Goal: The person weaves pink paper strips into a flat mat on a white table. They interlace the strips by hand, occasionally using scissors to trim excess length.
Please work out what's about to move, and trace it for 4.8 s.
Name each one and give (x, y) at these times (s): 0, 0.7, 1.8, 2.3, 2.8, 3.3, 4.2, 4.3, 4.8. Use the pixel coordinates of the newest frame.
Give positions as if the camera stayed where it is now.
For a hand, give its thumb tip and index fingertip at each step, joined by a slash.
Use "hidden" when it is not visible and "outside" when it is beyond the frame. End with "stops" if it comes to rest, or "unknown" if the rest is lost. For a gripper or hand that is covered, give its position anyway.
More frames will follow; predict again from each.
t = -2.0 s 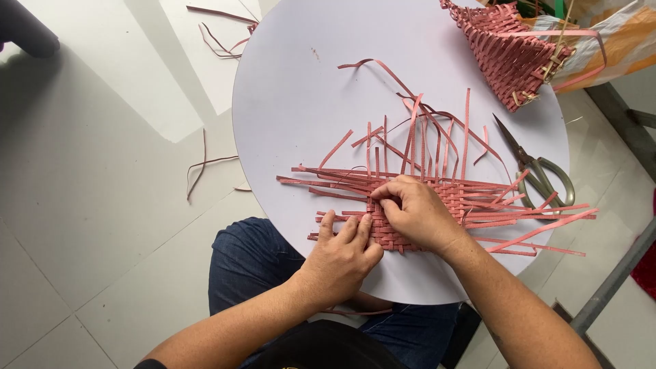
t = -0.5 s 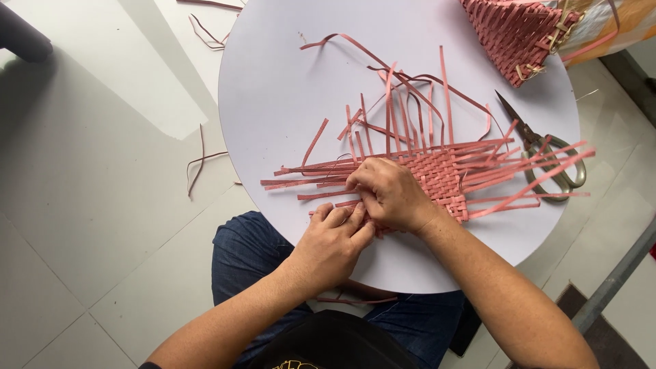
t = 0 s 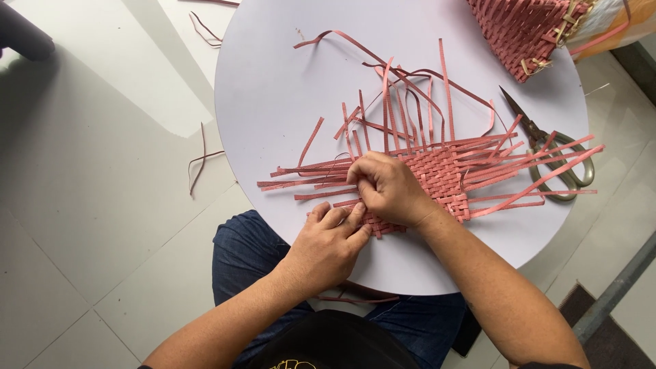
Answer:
left hand: (362, 239)/(367, 228) (360, 243)/(362, 233) (357, 244)/(359, 238) (346, 254)/(364, 235) (354, 227)/(373, 209) (361, 224)/(365, 191) (360, 228)/(382, 191) (383, 248)/(413, 209) (394, 265)/(412, 238)
right hand: (359, 177)/(355, 186) (348, 182)/(354, 184) (345, 182)/(348, 183) (368, 265)/(364, 224) (362, 271)/(360, 235) (370, 269)/(364, 239) (375, 286)/(404, 225) (380, 285)/(402, 228) (436, 258)/(452, 231)

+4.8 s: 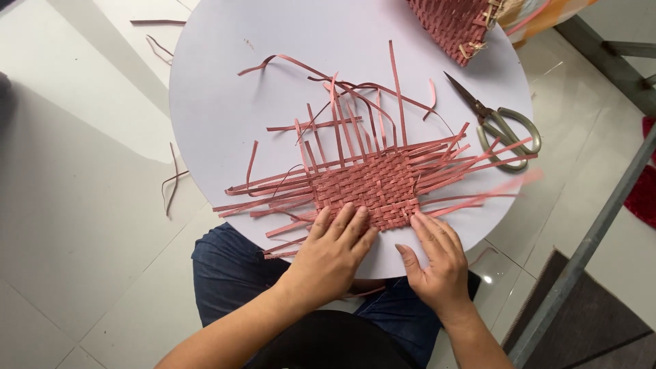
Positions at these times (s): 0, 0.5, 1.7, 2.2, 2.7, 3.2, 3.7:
flat pink woven mat: (365, 193) (372, 192) (367, 216) (358, 194) (370, 235) stops
left hand: (361, 258)/(376, 229) (361, 255)/(378, 234) (370, 243)/(372, 230) (352, 211)/(343, 161) (365, 229)/(360, 188) (358, 230)/(358, 190) (359, 229)/(362, 195)
right hand: (400, 245)/(412, 218) (395, 247)/(407, 219) (384, 228)/(392, 209) (366, 200)/(370, 162) (399, 238)/(403, 220) (380, 219)/(376, 193) (381, 214)/(379, 202)

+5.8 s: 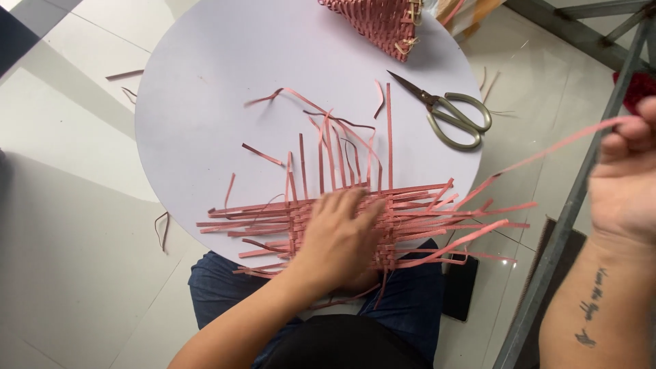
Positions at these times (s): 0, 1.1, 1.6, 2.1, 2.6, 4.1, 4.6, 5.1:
metal scissors: (433, 103) (433, 103) (435, 102) (593, 182) (417, 259) (460, 125) (419, 123) (417, 122)
long pink paper strip: hidden (405, 140) (341, 140) (344, 135) (338, 166) (325, 60) (306, 68) (381, 69)
left hand: (373, 229)/(382, 198) (437, 160)/(435, 166) (411, 149)/(410, 151) (407, 142)/(407, 146) (401, 162)/(404, 166) (347, 168)/(348, 138) (331, 175)/(338, 171) (340, 187)/(352, 174)

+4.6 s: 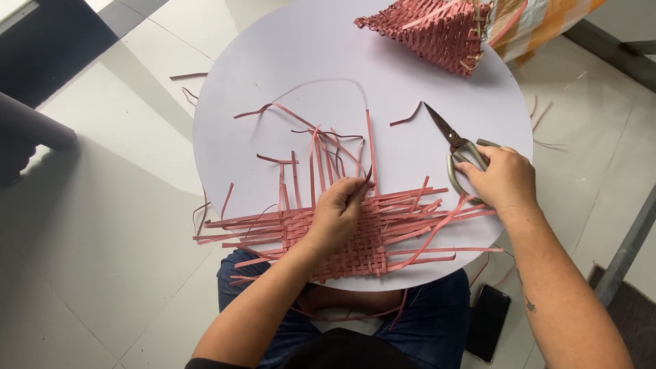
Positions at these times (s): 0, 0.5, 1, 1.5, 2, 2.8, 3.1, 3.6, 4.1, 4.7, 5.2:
long pink paper strip: (354, 83) (428, 90) (387, 178) (395, 191) (402, 190) (410, 233) (407, 236) (407, 234) (408, 193) (420, 201) (412, 188)
left hand: (365, 188)/(373, 185) (373, 200)/(387, 190) (366, 230)/(371, 207) (368, 219)/(365, 197) (365, 187)/(367, 183) (366, 188)/(367, 179) (364, 191)/(366, 186) (368, 187)/(379, 180) (371, 180)/(371, 184) (349, 192)/(351, 195) (364, 182)/(359, 184)
right hand: (459, 163)/(475, 149) (416, 194)/(391, 185) (399, 186)/(391, 178) (382, 183)/(379, 179) (386, 185)/(383, 182) (380, 177)/(379, 181) (373, 181)/(374, 185) (370, 192)/(370, 190) (381, 184)/(377, 181) (394, 192)/(388, 193) (404, 190)/(399, 192)

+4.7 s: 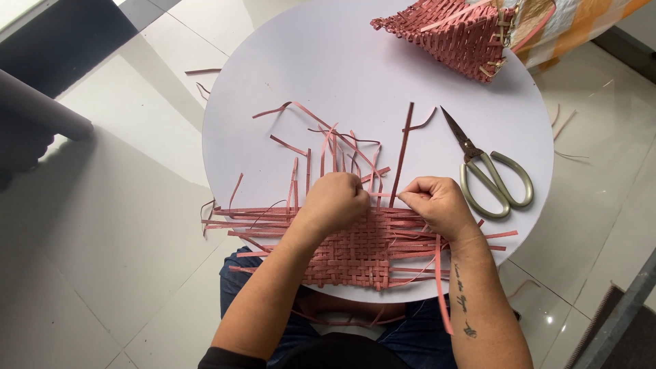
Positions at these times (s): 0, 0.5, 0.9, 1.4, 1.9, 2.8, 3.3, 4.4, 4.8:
long pink paper strip: (430, 210) (423, 196) (426, 199) (432, 205) (424, 200) (431, 206) (433, 205) (433, 205) (409, 201)
left hand: (358, 197)/(360, 200) (374, 187)/(368, 189) (372, 190)/(369, 191) (371, 193)/(369, 193) (357, 203)/(382, 177) (369, 186)/(373, 179) (365, 198)/(368, 197) (338, 203)/(337, 212) (340, 203)/(332, 212)
right hand: (404, 199)/(398, 199) (414, 197)/(410, 200) (406, 198)/(401, 201) (403, 193)/(399, 198) (402, 195)/(400, 202) (399, 200)/(397, 200) (402, 202)/(397, 201) (471, 210)/(463, 220) (432, 209)/(410, 193)

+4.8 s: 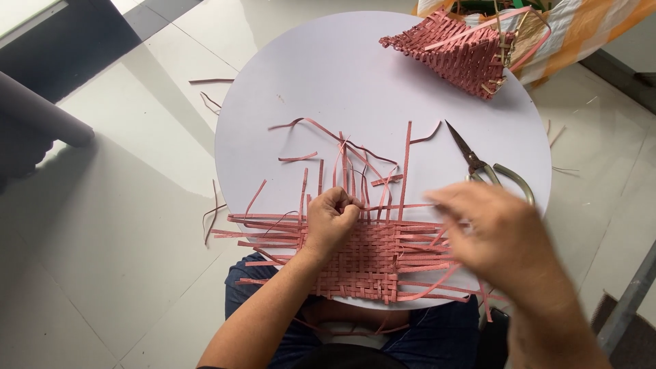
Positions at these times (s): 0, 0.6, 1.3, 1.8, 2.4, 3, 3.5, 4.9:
long pink paper strip: (418, 206) (426, 209) (444, 199) (439, 196) (431, 198) (438, 197) (439, 197) (448, 199)
left hand: (350, 208)/(343, 217) (354, 198)/(354, 205) (370, 190)/(366, 185) (372, 194)/(374, 193) (358, 206)/(357, 203) (355, 207)/(354, 206) (367, 201)/(367, 194) (366, 209)/(366, 203)
right hand: (445, 212)/(424, 197) (372, 205)/(368, 205) (381, 212)/(377, 210) (383, 207)/(380, 209) (387, 203)/(386, 205) (388, 202)/(387, 206) (386, 199)/(383, 201) (386, 204)/(382, 197)

